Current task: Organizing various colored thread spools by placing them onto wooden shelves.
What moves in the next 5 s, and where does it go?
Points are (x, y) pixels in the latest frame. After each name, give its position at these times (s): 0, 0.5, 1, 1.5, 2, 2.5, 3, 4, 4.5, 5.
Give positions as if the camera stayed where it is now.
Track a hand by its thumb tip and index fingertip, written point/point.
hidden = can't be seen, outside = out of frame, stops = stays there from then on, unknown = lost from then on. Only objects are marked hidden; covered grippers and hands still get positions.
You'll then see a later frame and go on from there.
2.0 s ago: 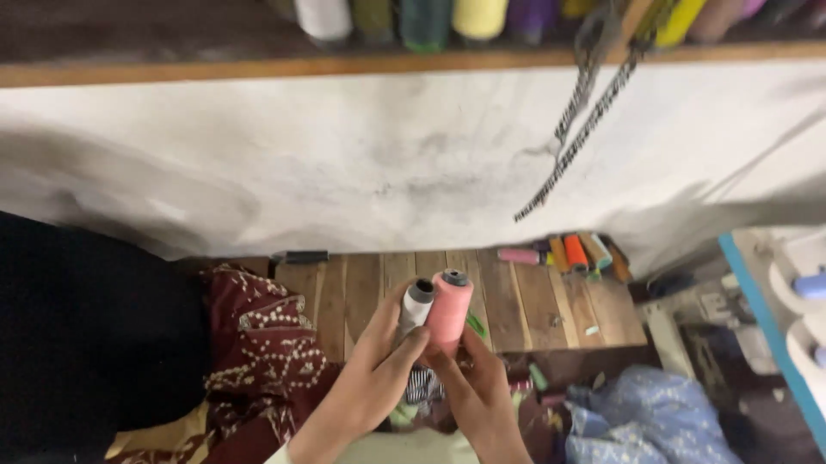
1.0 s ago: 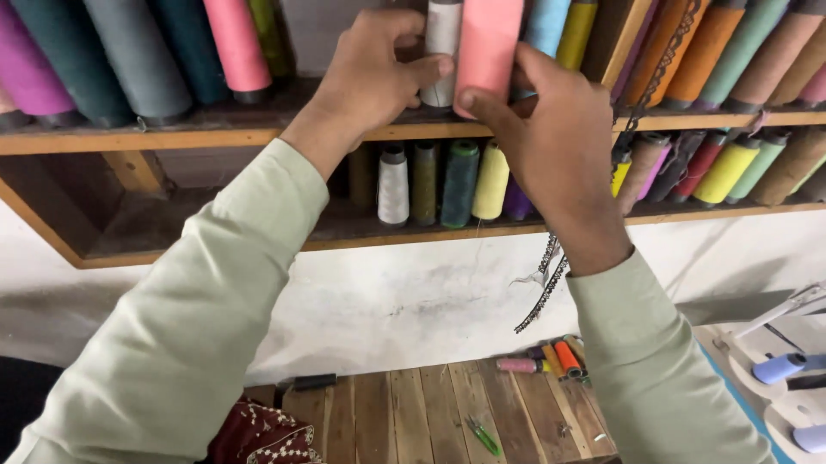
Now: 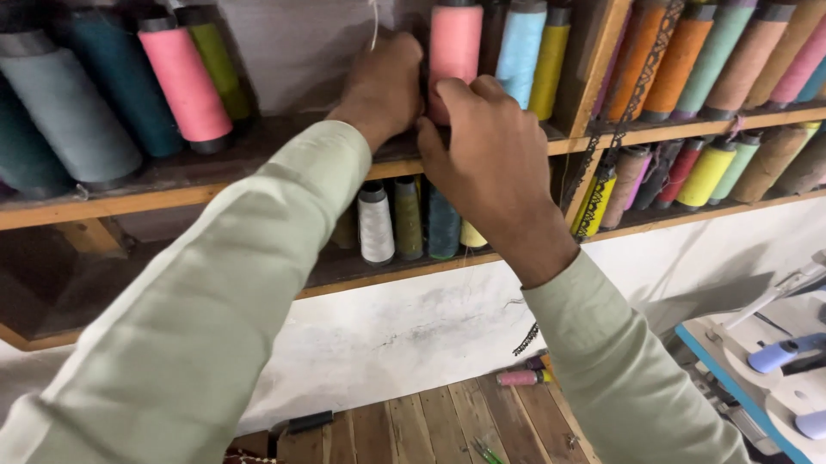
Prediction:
salmon pink thread spool: (454, 54) (461, 53) (441, 97) stops
tan thread spool with mint core: (588, 365) (588, 365) (588, 365) (588, 365) (596, 358) (571, 366) (531, 398) (503, 395) (481, 394) (419, 389)
bright red-orange thread spool: (567, 369) (567, 369) (567, 369) (567, 369) (567, 369) (567, 369) (533, 422) (510, 413) (485, 396) (426, 356)
light ochre thread spool: (560, 374) (560, 374) (560, 374) (560, 374) (560, 374) (560, 374) (560, 374) (542, 388) (514, 374) (460, 348)
rust brown thread spool: hidden hidden hidden hidden hidden (598, 358) (598, 358) (558, 392) (529, 392) (472, 392)
left hand: (413, 81)/(414, 84) (443, 105)/(431, 91) (552, 453)/(556, 443) outside (562, 386)/(556, 385) (593, 352)/(578, 366) (571, 405)/(546, 411) (536, 405)/(529, 405) unknown
right hand: (426, 126)/(449, 120) (445, 137)/(454, 125) (530, 462)/(535, 461) outside (607, 371)/(614, 367) (576, 372)/(581, 370) (585, 401)/(583, 401) (545, 406)/(544, 406) unknown

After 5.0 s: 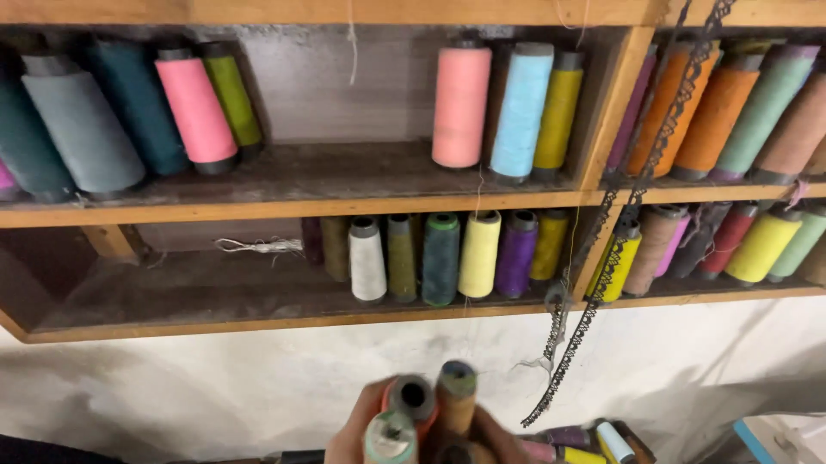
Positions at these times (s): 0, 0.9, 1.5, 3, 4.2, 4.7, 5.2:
tan thread spool with mint core: (390, 441) (386, 71) (393, 67) (397, 93) hidden hidden hidden
bright red-orange thread spool: (410, 402) (428, 90) (415, 102) (379, 73) hidden hidden hidden
light ochre thread spool: (456, 400) (472, 71) (476, 82) (477, 119) stops
rust brown thread spool: (462, 454) (497, 150) (499, 164) (426, 101) hidden hidden hidden
dusty pink thread spool: (536, 450) (536, 450) (536, 450) (536, 450) (536, 450) (536, 450) (519, 448)
amber brown thread spool: (652, 459) (652, 459) (652, 459) (652, 459) (652, 459) (652, 459) (618, 457)
left hand: (449, 406)/(438, 400) (408, 134)/(391, 130) (422, 104)/(397, 100) (383, 132)/(370, 138) outside outside (554, 435)/(530, 450)
right hand: (467, 420)/(442, 434) (451, 158)/(490, 122) (452, 164)/(501, 145) (389, 148)/(411, 123) outside (674, 454)/(686, 457) (622, 444)/(625, 437)

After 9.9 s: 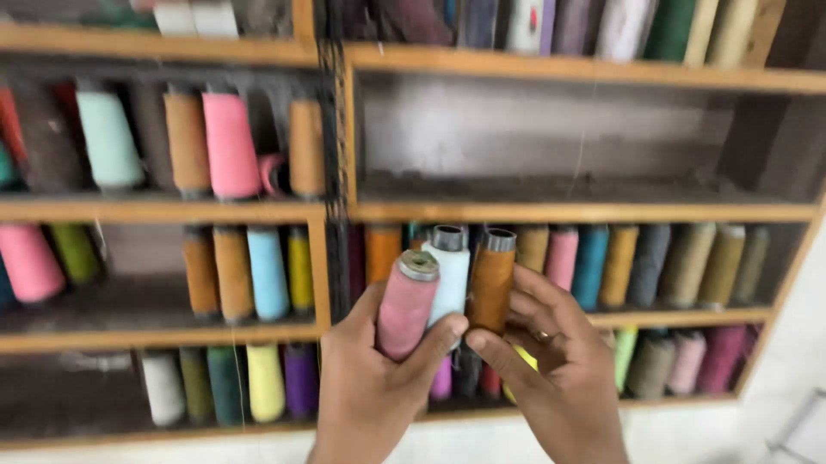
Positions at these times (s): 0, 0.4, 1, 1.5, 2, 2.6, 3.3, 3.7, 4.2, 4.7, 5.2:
dusty pink thread spool: (407, 305) (396, 184) (355, 126) (345, 132) (392, 136) (325, 98) (411, 111) (396, 110) (381, 110) (376, 132) (376, 132)
pale blue thread spool: (447, 273) (429, 155) (365, 101) (368, 123) (402, 119) (412, 142) (427, 140) (419, 136) (408, 131) stops
amber brown thread spool: (490, 284) (466, 180) (424, 124) (398, 116) (375, 109) (375, 109) (375, 109) hidden hidden hidden hidden
left hand: (462, 322)/(434, 311) (440, 207)/(414, 191) (385, 152)/(360, 131) (403, 155)/(362, 176) (422, 156)/(378, 167) (370, 112)/(361, 148) (394, 171)/(387, 158) (398, 147)/(409, 105) (393, 167)/(398, 134) (396, 220)/(403, 213) (383, 223)/(401, 185)
right hand: (474, 338)/(510, 269) (436, 224)/(515, 124) (408, 166)/(402, 136) (385, 138)/(361, 131) (422, 178)/(388, 146) (418, 166)/(409, 83) (421, 164)/(432, 89) (427, 165)/(430, 103) (435, 149)/(447, 111) (437, 169)/(420, 162) (432, 161)/(436, 149)

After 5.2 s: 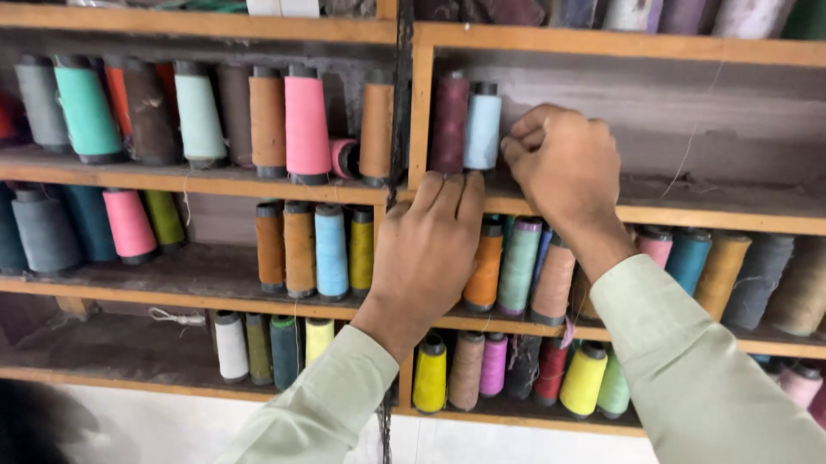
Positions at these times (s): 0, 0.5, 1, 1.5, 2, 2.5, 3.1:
left hand: (450, 215)/(473, 176) outside outside outside outside outside outside
right hand: (506, 151)/(511, 138) outside outside outside outside outside outside

